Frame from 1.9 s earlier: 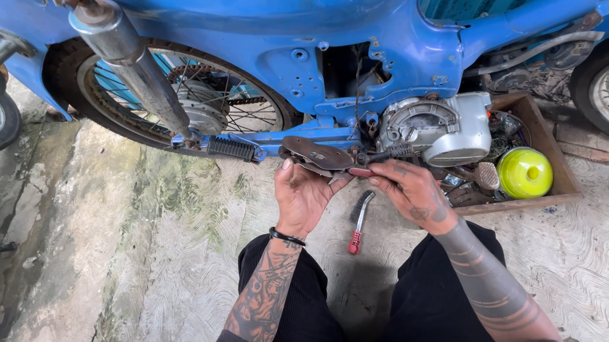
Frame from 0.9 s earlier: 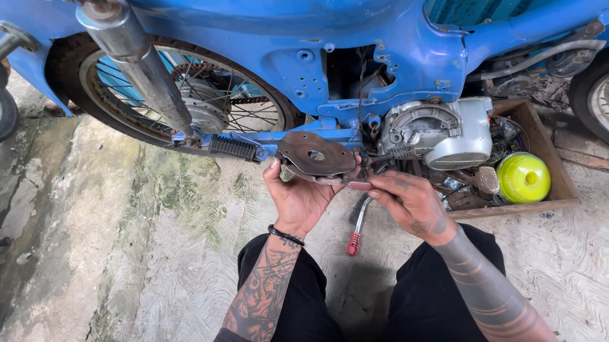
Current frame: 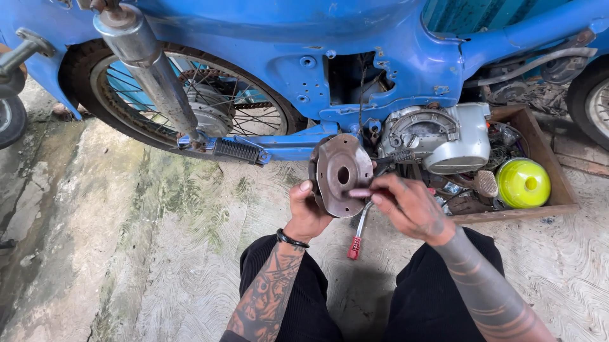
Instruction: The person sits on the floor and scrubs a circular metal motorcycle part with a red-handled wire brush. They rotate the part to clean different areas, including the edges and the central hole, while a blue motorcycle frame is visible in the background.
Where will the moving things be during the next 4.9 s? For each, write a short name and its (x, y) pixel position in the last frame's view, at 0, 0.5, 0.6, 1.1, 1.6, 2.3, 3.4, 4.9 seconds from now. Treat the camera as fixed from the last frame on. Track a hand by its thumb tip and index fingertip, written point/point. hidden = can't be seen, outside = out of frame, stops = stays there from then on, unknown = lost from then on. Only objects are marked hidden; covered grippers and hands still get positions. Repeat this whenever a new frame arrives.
circular metal motorcycle part: (341, 176) (336, 171) (332, 169) (326, 168) (330, 169) (333, 171) (325, 168) (326, 169)
red-handled wire brush: (365, 193) (368, 179) (370, 181) (356, 197) (368, 176) (368, 179) (358, 189) (363, 189)
left hand: (303, 182)/(336, 162) (294, 177)/(325, 152) (290, 175)/(320, 149) (278, 167)/(313, 146) (288, 170)/(316, 148) (290, 172)/(320, 150) (282, 174)/(306, 149) (279, 171)/(307, 148)
right hand: (376, 198)/(372, 189) (380, 183)/(376, 181) (380, 185)/(377, 180) (366, 200)/(365, 195) (377, 181)/(376, 177) (377, 185)/(377, 182) (367, 197)/(366, 194) (372, 196)/(373, 193)

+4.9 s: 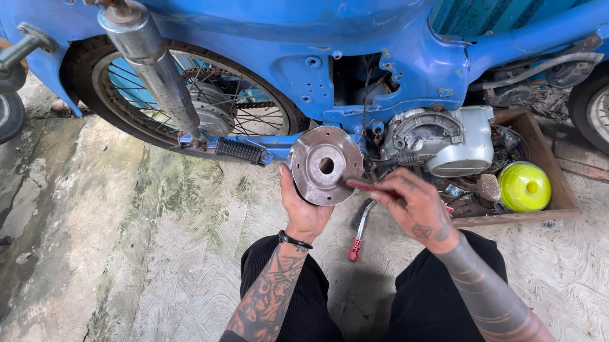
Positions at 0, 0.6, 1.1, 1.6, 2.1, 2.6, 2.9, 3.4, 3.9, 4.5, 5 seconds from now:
circular metal motorcycle part: (326, 166) (327, 167) (333, 168) (334, 168) (334, 169) (338, 171) stops
red-handled wire brush: (364, 186) (374, 174) (361, 190) (378, 169) (364, 186) (377, 171) (372, 177) (375, 172) (368, 181) (372, 178) (380, 171)
left hand: (279, 168)/(308, 145) (285, 169)/(312, 146) (286, 169)/(316, 148) (296, 170)/(321, 150) (293, 172)/(320, 150) (299, 173)/(325, 153) (301, 174)/(328, 153) (300, 175)/(326, 155) (302, 174)/(328, 155) stops
right hand: (374, 194)/(374, 191) (382, 183)/(384, 179) (367, 198)/(370, 193) (386, 178)/(389, 174) (374, 195)/(376, 190) (386, 180)/(386, 177) (382, 185)/(381, 183) (385, 180)/(385, 179) (376, 188)/(377, 187) (380, 186)/(381, 185) (389, 178)/(389, 176)

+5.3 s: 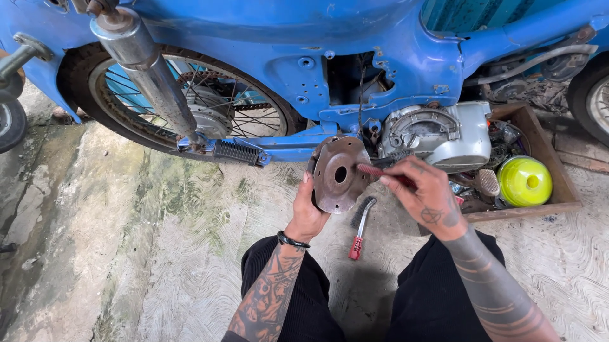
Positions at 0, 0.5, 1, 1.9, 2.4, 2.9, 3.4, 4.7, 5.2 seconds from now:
circular metal motorcycle part: (340, 174) (345, 179) (346, 179) (346, 179) (351, 184) (352, 188) (354, 188) (359, 191) (361, 195)
red-handled wire brush: (374, 171) (374, 174) (382, 165) (384, 163) (379, 167) (379, 173) (391, 163) (376, 178) (375, 181)
left hand: (304, 174)/(331, 158) (307, 178)/(336, 162) (314, 175)/(341, 153) (314, 174)/(340, 149) (319, 179)/(344, 157) (318, 180)/(344, 156) (322, 180)/(347, 159) (328, 182)/(351, 166) (333, 188)/(349, 168)
right hand: (385, 178)/(384, 176) (382, 183)/(384, 180) (390, 173)/(391, 171) (393, 170)/(394, 170) (389, 175)/(388, 172) (386, 179)/(389, 177) (396, 170)/(401, 168) (386, 184)/(386, 179) (385, 189)/(385, 184)

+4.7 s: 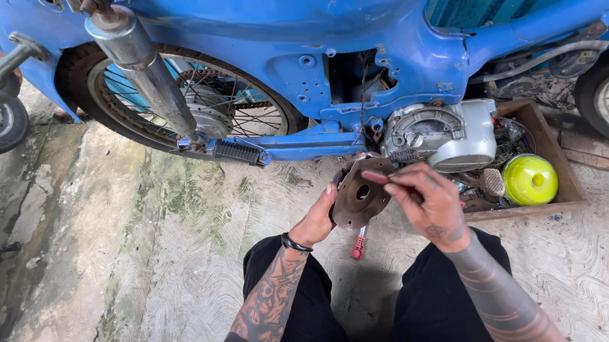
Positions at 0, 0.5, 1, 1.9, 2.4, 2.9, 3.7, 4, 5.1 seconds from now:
red-handled wire brush: (379, 179) (378, 182) (377, 182) (390, 171) (380, 181) (376, 184) (385, 176) (377, 183) (388, 174)
left hand: (330, 183)/(354, 167) (335, 188)/(352, 168) (339, 186)/(351, 167) (333, 194)/(350, 184) (335, 183)/(349, 165) stops
right hand: (389, 185)/(389, 180) (387, 190)/(388, 185) (388, 189)/(389, 184) (399, 178)/(401, 174) (391, 186)/(390, 182) (386, 190)/(387, 187) (396, 184)/(395, 179) (392, 187)/(391, 183) (397, 182)/(398, 180)

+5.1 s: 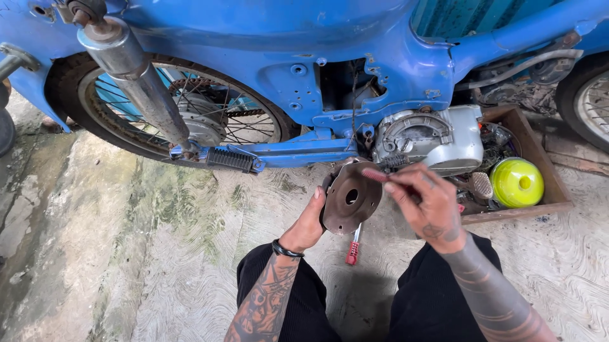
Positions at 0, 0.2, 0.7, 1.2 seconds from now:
red-handled wire brush: (379, 176) (378, 176) (370, 184) (371, 185)
left hand: (319, 187)/(343, 171) (323, 186)/(333, 168) (325, 187)/(343, 167) (328, 197)/(344, 185)

